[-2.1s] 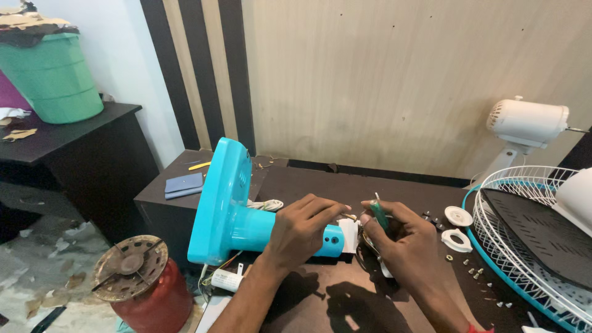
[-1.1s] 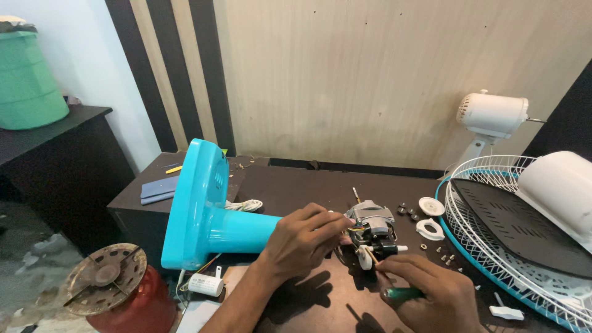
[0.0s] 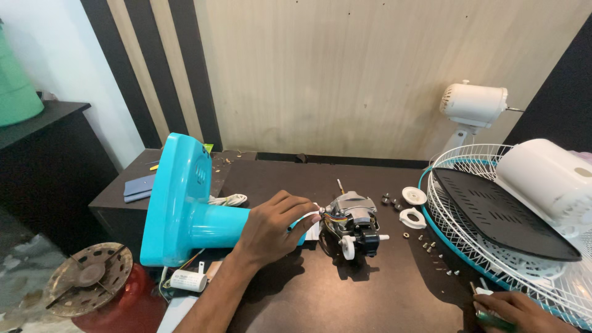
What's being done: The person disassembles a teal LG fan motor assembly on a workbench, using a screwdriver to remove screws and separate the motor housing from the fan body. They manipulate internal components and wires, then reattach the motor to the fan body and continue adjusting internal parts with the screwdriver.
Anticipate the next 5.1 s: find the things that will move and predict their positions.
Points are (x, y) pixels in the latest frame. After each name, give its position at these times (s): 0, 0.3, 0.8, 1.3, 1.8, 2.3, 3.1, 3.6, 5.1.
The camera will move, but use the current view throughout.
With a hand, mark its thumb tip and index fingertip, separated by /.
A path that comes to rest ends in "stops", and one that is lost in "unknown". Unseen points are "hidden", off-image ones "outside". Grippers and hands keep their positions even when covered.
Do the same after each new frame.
green screwdriver: (493, 321) (496, 317) (499, 316) (480, 299) (497, 300) (496, 264) (459, 247) (363, 212) (365, 215)
long metal bolt: (473, 288) (471, 284) (456, 281) (468, 281) (463, 277) (464, 278) hidden hidden hidden
left hand: (317, 217)/(314, 210) (317, 217)/(313, 210) (318, 217)/(314, 210) (318, 217)/(314, 209) (318, 216)/(314, 208) (308, 207)/(303, 203) (298, 205)/(294, 206) (282, 244)/(286, 214) (277, 241)/(286, 218)
right hand: (490, 330)/(480, 301) (493, 326)/(485, 291) (495, 325)/(485, 288) (466, 305)/(472, 296) (466, 296)/(469, 294) (482, 283)/(485, 248) (429, 236)/(432, 224) (352, 265)/(345, 186) (356, 260)/(348, 197)

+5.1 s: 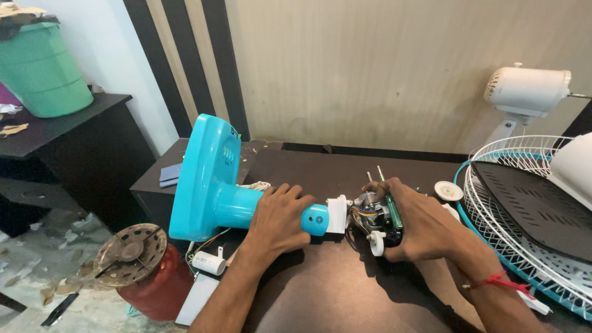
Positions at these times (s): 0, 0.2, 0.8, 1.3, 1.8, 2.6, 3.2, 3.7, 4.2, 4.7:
teal fan base: (216, 190) (217, 188) (217, 181) (208, 182) (203, 193) (207, 176) (220, 162) (244, 142) (259, 139) (276, 136)
green screwdriver: (392, 207) (397, 207) (401, 206) (407, 206) (401, 209) (399, 211) (397, 211) stops
white cylindrical capacitor: (209, 264) (209, 264) (206, 260) (197, 257) (199, 255) (203, 252) (213, 227) (228, 196) (224, 190) (234, 171)
bundled white power cord: (258, 187) (258, 187) hidden hidden hidden hidden hidden (240, 179) (243, 177) (254, 170)
left hand: (300, 230)/(310, 207) (299, 230)/(311, 204) (298, 223)/(312, 199) (287, 215)/(302, 191) (288, 216)/(301, 191) (285, 214)/(302, 189) (285, 212)/(306, 191) (288, 203)/(311, 187) (300, 197)/(325, 181) (311, 195)/(330, 184)
right hand: (381, 254)/(375, 188) (381, 253)/(379, 189) (389, 252)/(388, 195) (392, 253)/(392, 194) (387, 255)/(385, 189) (384, 255)/(382, 186) (391, 249)/(379, 195) (384, 253)/(371, 193) (385, 255)/(378, 199) (383, 256)/(378, 200)

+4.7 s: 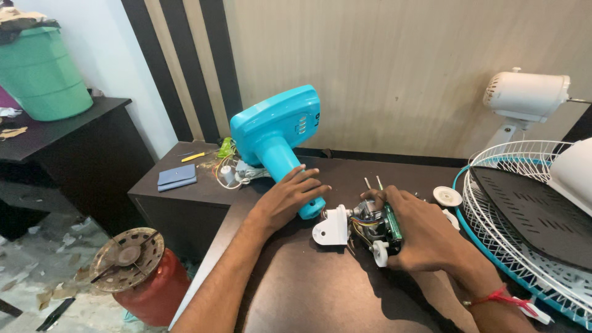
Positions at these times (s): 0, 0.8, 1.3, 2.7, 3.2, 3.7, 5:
green screwdriver: (390, 217) (397, 212) (434, 196) (418, 198) (421, 199) (417, 202) (422, 201)
left hand: (308, 198)/(328, 187) (305, 199)/(296, 172) (299, 199)/(296, 195) (377, 273)/(350, 194) (376, 268)/(349, 193) (373, 273)/(348, 195) (367, 264)/(349, 192)
right hand: (379, 258)/(374, 203) (379, 263)/(383, 199) (395, 202)/(422, 196) (381, 196)/(407, 202) (385, 187)/(405, 202) (385, 189)/(398, 210) (387, 192)/(404, 208)

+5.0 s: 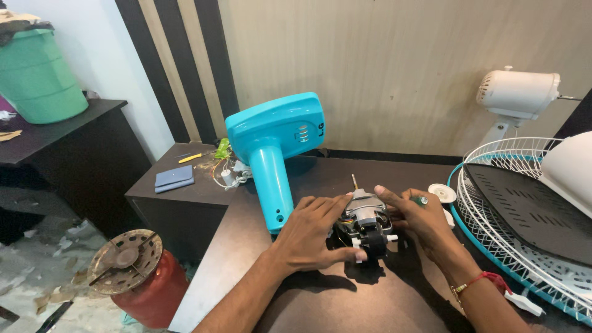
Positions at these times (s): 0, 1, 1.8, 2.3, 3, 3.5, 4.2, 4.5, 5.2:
fan motor with white bracket: (368, 224) (370, 224) (366, 216) (353, 212) (349, 227) (349, 235) (350, 234) (348, 247) (345, 243)
green screwdriver: (419, 200) (422, 197) (436, 196) (426, 201) (413, 209) (411, 223) (406, 230) (399, 238) (414, 222)
left hand: (365, 264)/(346, 192) (362, 267)/(348, 194) (359, 265)/(339, 186) (360, 252)/(330, 181) (338, 255)/(341, 189) (332, 246)/(348, 200) (309, 239)/(333, 190) (353, 297)/(362, 207) (332, 291)/(351, 200)
right hand: (383, 191)/(401, 207) (386, 190)/(403, 199) (393, 184)/(409, 193) (396, 187)/(407, 194) (374, 200)/(393, 209) (375, 208)/(391, 223) (372, 210)/(393, 221) (369, 211)/(386, 232) (370, 233)/(391, 217)

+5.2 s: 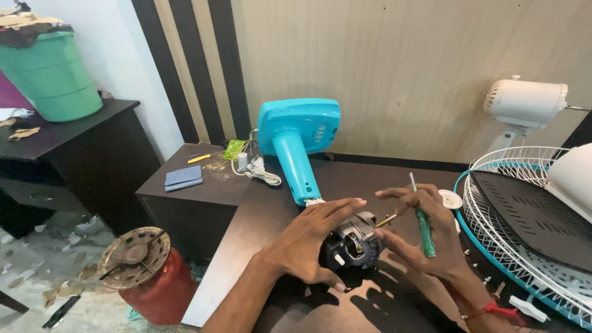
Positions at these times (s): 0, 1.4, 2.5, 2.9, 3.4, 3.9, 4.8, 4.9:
teal fan base: (294, 137) (331, 145) (326, 144) stops
fan motor with white bracket: (354, 244) (349, 237) (347, 235) (346, 231) (350, 226) stops
green screwdriver: (424, 226) (391, 239) (391, 237) (389, 236) (384, 233) (440, 215) (362, 275) (367, 267)
left hand: (340, 291)/(360, 202) (305, 169)/(295, 167) (305, 170)/(297, 178) (331, 193)/(327, 177) (345, 224)/(360, 194) (332, 214)/(350, 198) (323, 223)/(328, 208) (321, 222)/(327, 210)
right hand: (379, 235)/(400, 220) (357, 265)/(385, 234) (358, 262)/(385, 234) (359, 257)/(380, 233) (359, 247)/(376, 224) (417, 197)/(405, 197) (353, 273)/(358, 271) (355, 265)/(360, 262)

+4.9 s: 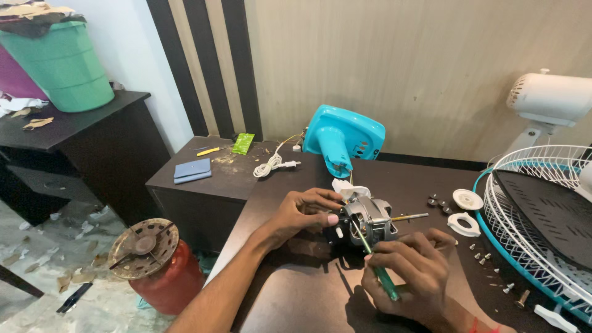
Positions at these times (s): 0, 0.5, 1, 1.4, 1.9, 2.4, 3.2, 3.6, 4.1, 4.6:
green screwdriver: (380, 270) (366, 265) (373, 265) (373, 266) (376, 270) (376, 268) (370, 258) (370, 266) (373, 252) (368, 253)
right hand: (367, 267)/(373, 264) (352, 260)/(356, 251) (356, 259)/(362, 251) (358, 258)/(364, 251) (360, 257)/(363, 253) (360, 258)/(363, 252) (367, 263)/(361, 249) (363, 273)/(358, 257) (355, 255)/(367, 248) (358, 255)/(371, 260)

